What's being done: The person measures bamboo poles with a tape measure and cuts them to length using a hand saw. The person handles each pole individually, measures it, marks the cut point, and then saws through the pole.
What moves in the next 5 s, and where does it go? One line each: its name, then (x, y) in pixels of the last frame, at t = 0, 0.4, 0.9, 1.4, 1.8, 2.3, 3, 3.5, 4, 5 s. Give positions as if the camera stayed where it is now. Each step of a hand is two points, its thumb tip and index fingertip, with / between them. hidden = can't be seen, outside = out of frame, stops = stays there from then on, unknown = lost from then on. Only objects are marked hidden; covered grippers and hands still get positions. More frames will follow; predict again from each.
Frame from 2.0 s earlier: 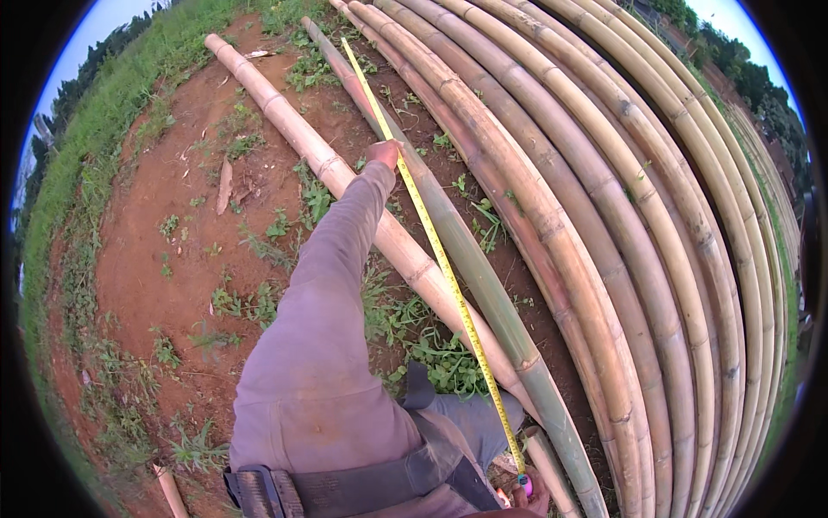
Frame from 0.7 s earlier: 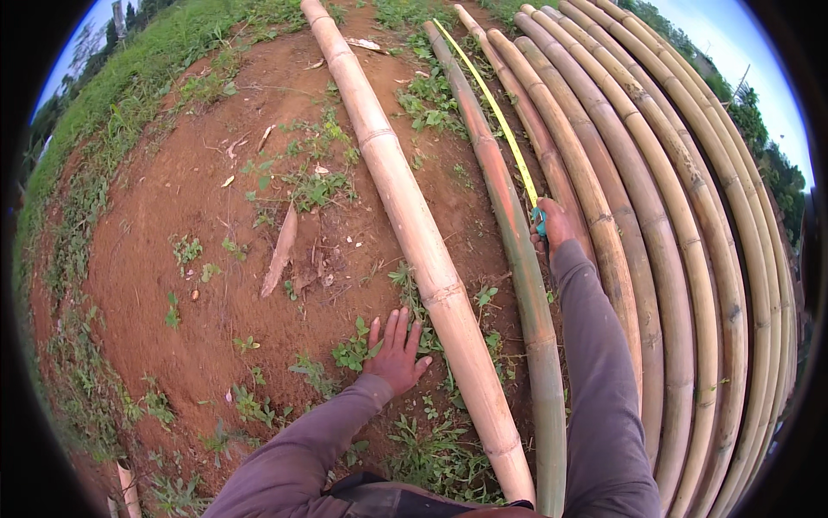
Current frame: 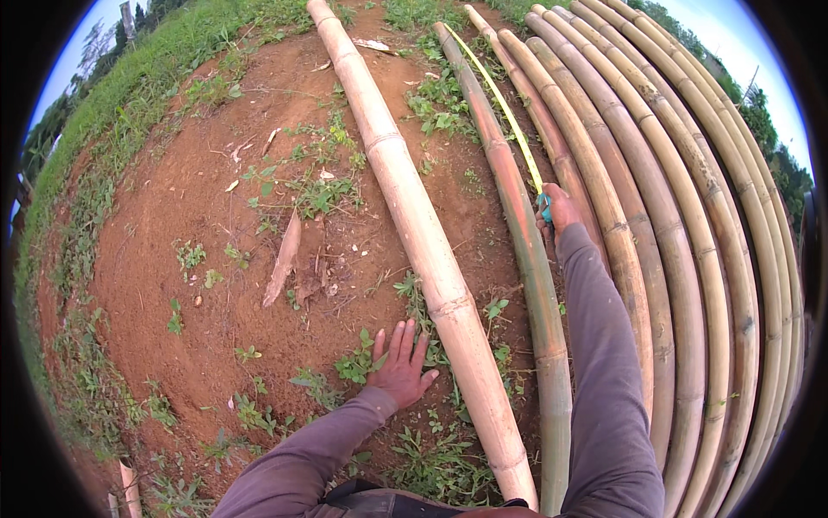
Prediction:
tape measure with pink case and yellow blade: (545, 206) (542, 211) (566, 284) outside outside outside outside outside outside outside
left hand: (436, 373)/(421, 335) (435, 373)/(420, 335) (429, 370)/(415, 330) (412, 341)/(404, 303) (502, 422)/(504, 409) (540, 465)/(542, 455) (550, 481)/(544, 465) (545, 481)/(547, 460) (563, 437)/(557, 429) (503, 268)/(509, 280)
right hand: (544, 186)/(540, 197) (541, 190)/(537, 201) (558, 284)/(558, 280) outside/(572, 506) outside outside outside outside outside outside

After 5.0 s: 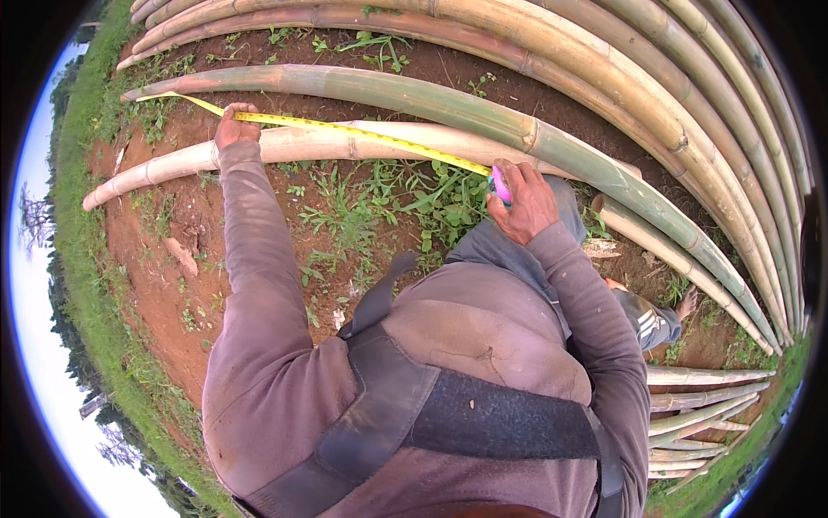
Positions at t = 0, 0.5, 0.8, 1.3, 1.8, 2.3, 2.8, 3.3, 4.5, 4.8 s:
tape measure with pink case and yellow blade: (499, 185) (578, 234) (586, 220) (568, 147) (564, 149) (614, 178) (713, 252) (704, 246) (649, 207) (598, 173)
left hand: (222, 110)/(228, 108) (302, 98)/(310, 96) (496, 157)/(498, 162) (429, 108)/(424, 105) (447, 105)/(439, 105) (419, 102)/(413, 103) (386, 91)/(376, 96) (389, 87)/(379, 91) (636, 207)/(631, 192) (586, 179)/(584, 162)
right hand: (496, 199)/(501, 162) (573, 240)/(572, 208) (579, 212)/(585, 200) (565, 144)/(569, 140) (564, 146)/(568, 143) (617, 178)/(619, 174) (703, 249)/(707, 251) (701, 248)/(708, 245) (666, 215)/(670, 206) (624, 181)/(626, 175)

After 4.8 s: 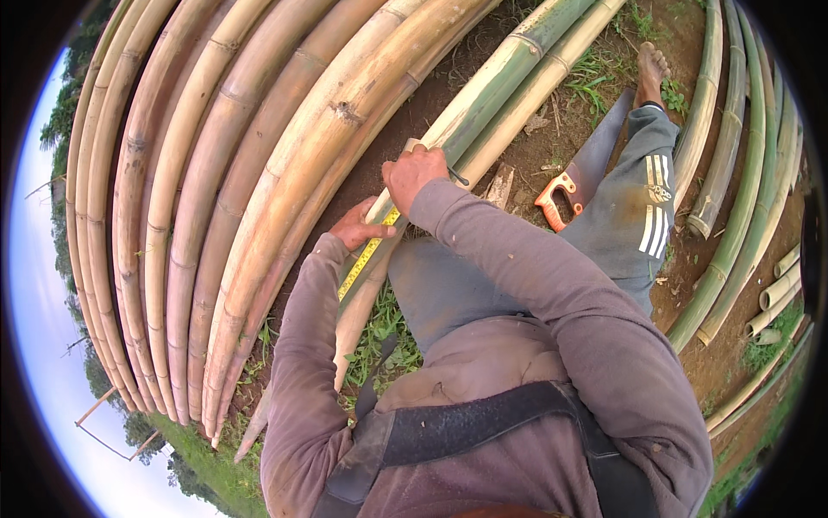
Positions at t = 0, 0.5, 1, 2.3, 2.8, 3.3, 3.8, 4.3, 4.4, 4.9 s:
tape measure with pink case and yellow blade: (395, 211) (542, 45) (548, 28) (608, 178) (644, 193) (652, 266) hidden hidden hidden hidden
green bamboo pole: (375, 240) (375, 240) (375, 240) (375, 240) (375, 240) (482, 79) (471, 107) (430, 181) (422, 187) (431, 183)
hand saw with orange handle: (585, 168) (585, 168) (585, 168) (585, 168) (585, 168) (585, 168) (585, 168) (601, 171) (603, 170) (619, 331)
left hand: (394, 234)/(392, 204) (389, 241)/(388, 208) (384, 246)/(382, 213) (389, 324)/(389, 312) (503, 268)/(503, 254) (487, 122)/(447, 82) (468, 147)/(439, 120) (433, 226)/(400, 191) (428, 225)/(398, 194) (445, 214)/(398, 185)
right hand: (404, 186)/(403, 173) (551, 52)/(554, 30) (548, 29)/(549, 12) (594, 187)/(588, 155) (629, 197)/(630, 165) (651, 267)/(663, 259) (633, 204)/(645, 191) (540, 213)/(550, 186) (546, 201)/(560, 174) (615, 273)/(624, 262)

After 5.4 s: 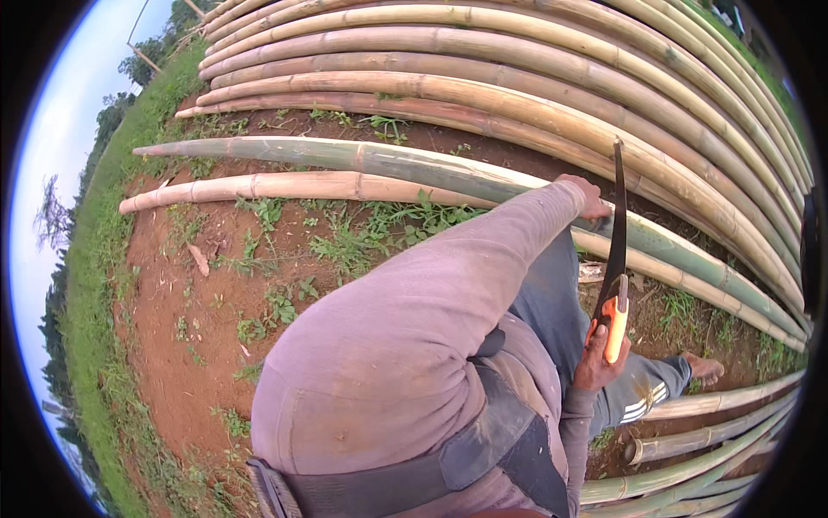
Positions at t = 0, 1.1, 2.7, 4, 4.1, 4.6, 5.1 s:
green bamboo pole: (479, 179) (453, 176) (573, 203) (457, 176) (443, 175) (435, 170) (444, 169)
hand saw with orange handle: (616, 265) (601, 280) (590, 293) (617, 232) (602, 293) (606, 291) (615, 245)
left hand: (608, 211)/(588, 199) (577, 231)/(577, 193) (563, 224)/(566, 187) (583, 231)/(582, 200) (575, 227)/(573, 199) (577, 228)/(574, 199) (574, 231)/(575, 191)
right hand: (602, 328)/(607, 326) (592, 341)/(614, 328) (590, 343)/(609, 330) (619, 277)/(630, 269) (601, 345)/(617, 331) (601, 349)/(614, 336) (610, 298)/(627, 287)

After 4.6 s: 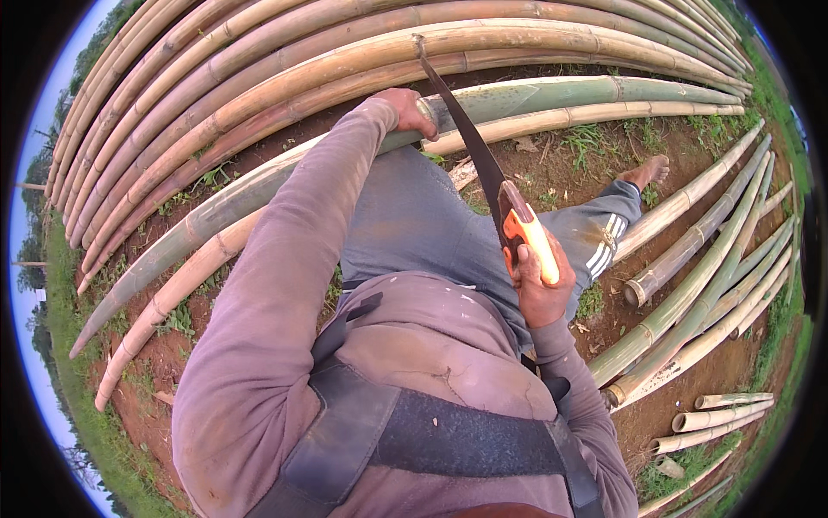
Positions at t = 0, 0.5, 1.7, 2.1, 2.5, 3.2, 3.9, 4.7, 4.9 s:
green bamboo pole: (278, 175) (284, 170) (259, 178) (261, 176) (248, 193) (255, 178) (247, 191) (252, 182) (245, 192)
hand saw with orange handle: (492, 179) (478, 133) (487, 108) (486, 116) (512, 226) (484, 107) (494, 179) (488, 135) (496, 171)
left hand: (429, 138)/(414, 114) (426, 144)/(409, 107) (424, 142)/(412, 112) (425, 136)/(415, 110) (410, 136)/(406, 116) (422, 131)/(415, 111) (412, 137)/(408, 115) (423, 131)/(413, 106) (414, 137)/(406, 113)
right hand: (516, 240)/(524, 219) (493, 185)/(508, 163) (490, 138)/(500, 146) (497, 154)/(505, 158) (525, 275)/(533, 267) (490, 142)/(498, 148) (516, 234)/(522, 231) (500, 176)/(508, 179) (508, 218)/(515, 216)

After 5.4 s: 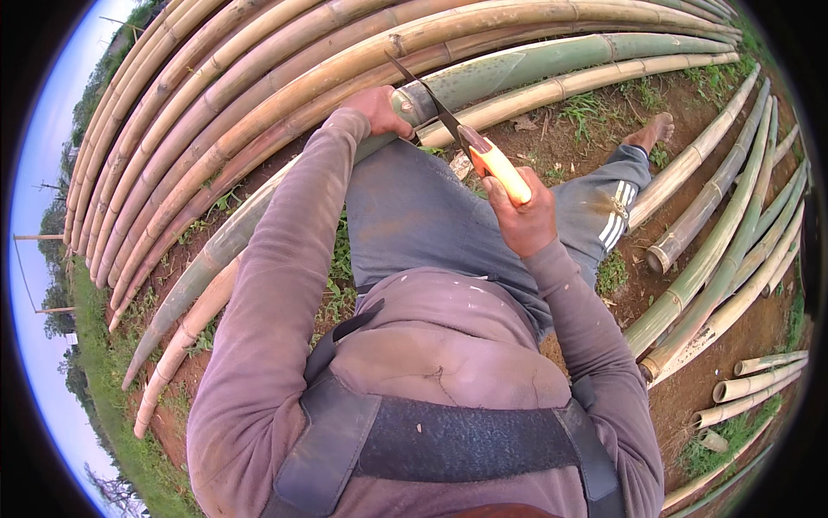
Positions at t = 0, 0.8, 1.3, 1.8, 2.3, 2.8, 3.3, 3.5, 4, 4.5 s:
green bamboo pole: (248, 220) (236, 227) (234, 229) (226, 244) (325, 171) (411, 124) (571, 122) (625, 141) (645, 169) (650, 161)
hand saw with orange handle: (461, 136) (474, 143) (471, 135) (460, 128) (577, 127) (602, 154) stops
left hand: (402, 132)/(390, 106) (406, 131)/(394, 100) (403, 128)/(395, 99) (409, 128)/(397, 99) (375, 159)/(363, 99) (374, 175)/(361, 134) (359, 226)/(358, 146) (332, 258)/(341, 217) (483, 205)/(492, 150) (352, 269)/(347, 213)
right hand: (490, 188)/(502, 187) (489, 190)/(502, 186) (482, 179)/(499, 177) (474, 160)/(488, 160) (537, 166)/(556, 158) (428, 202)/(441, 180) (640, 87)/(626, 92) (707, 117)/(684, 121) (610, 160)/(594, 160) (653, 178)/(636, 174)

